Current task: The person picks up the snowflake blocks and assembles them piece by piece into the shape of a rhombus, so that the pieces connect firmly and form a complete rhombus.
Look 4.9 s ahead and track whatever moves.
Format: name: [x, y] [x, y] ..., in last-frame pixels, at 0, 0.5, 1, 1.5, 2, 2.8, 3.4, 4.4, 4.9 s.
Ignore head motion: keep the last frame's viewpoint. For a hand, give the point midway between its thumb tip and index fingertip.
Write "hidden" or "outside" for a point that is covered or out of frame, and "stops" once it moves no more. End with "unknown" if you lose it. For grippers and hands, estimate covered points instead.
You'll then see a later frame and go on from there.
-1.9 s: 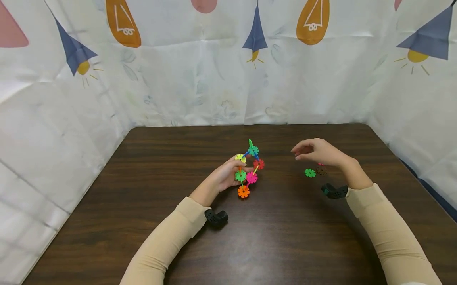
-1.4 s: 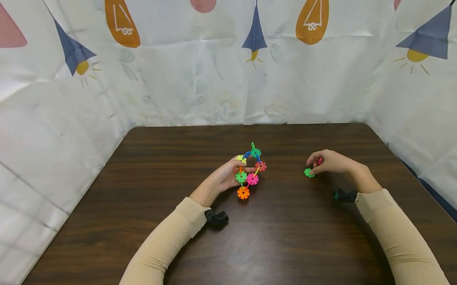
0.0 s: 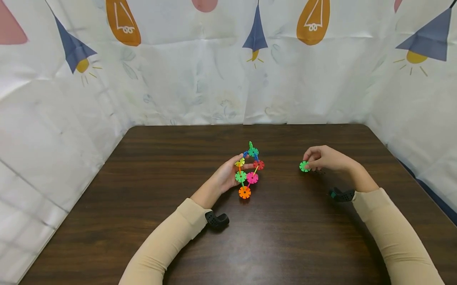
light green snowflake block: [304, 166] [281, 150] [259, 147] [257, 148] [255, 148] [254, 150] [250, 150] [247, 150] [245, 150]
right hand: [300, 166] [276, 148] [254, 144] [250, 145] [249, 145] [249, 148] [262, 141] [316, 159] [316, 161]

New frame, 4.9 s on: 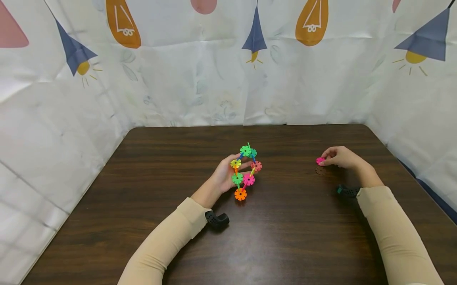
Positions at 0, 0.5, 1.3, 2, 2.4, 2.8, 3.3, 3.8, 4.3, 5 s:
multicolored snowflake block assembly: [246, 171] [246, 173] [249, 174] [250, 177] [250, 180] [249, 180] [248, 183] [244, 185] stops
light green snowflake block: [245, 150] [245, 152] [249, 152] [253, 155] [252, 159] [251, 159] [249, 162] [246, 164] [246, 165] [244, 167]
pink snowflake block: [321, 161] [319, 161] [280, 144] [260, 149] [260, 153] [258, 154] [256, 156] [253, 159] [252, 160] [249, 160]
right hand: [316, 162] [316, 160] [278, 144] [258, 148] [257, 153] [256, 154] [252, 156] [249, 157] [247, 159] [269, 155]

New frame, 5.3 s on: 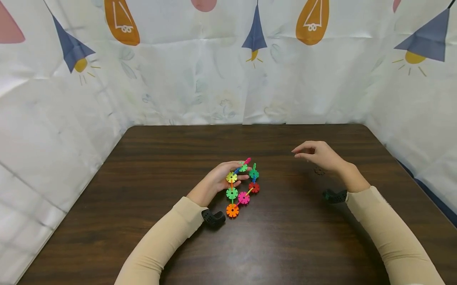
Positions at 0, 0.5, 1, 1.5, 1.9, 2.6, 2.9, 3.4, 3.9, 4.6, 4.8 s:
brown snowflake block: [319, 171] [319, 171] [319, 171] [320, 169] [307, 156] [272, 143] [259, 146] [248, 152] [246, 152] stops
right hand: [290, 155] [310, 163] [314, 170] [316, 168] [303, 154] [269, 139] [254, 143] [244, 148] [242, 149] stops

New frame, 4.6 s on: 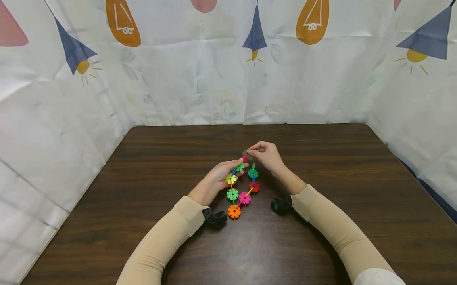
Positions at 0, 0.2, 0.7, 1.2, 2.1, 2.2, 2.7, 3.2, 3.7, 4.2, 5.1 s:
left hand: [238, 160] [238, 160] [235, 159] [235, 158] [231, 150] [232, 151] [231, 151] [231, 148] [232, 148] [233, 148] [233, 153]
right hand: [241, 150] [241, 152] [248, 162] [245, 168] [239, 159] [239, 159] [239, 157] [237, 156] [238, 157] [239, 157] [238, 161]

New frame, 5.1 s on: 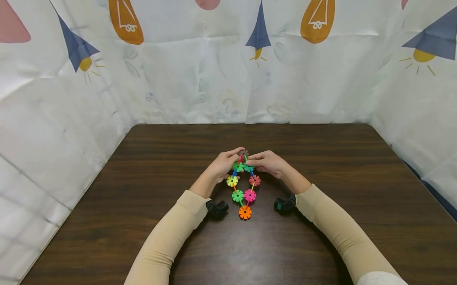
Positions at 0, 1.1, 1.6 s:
multicolored snowflake block assembly: [243, 183] [243, 176] [248, 167]
light green snowflake block: [239, 166] [236, 161] [243, 152]
pink snowflake block: [241, 159] [239, 153] [245, 145]
brown snowflake block: [243, 154] [241, 149] [247, 141]
right hand: [240, 161] [249, 171] [256, 162]

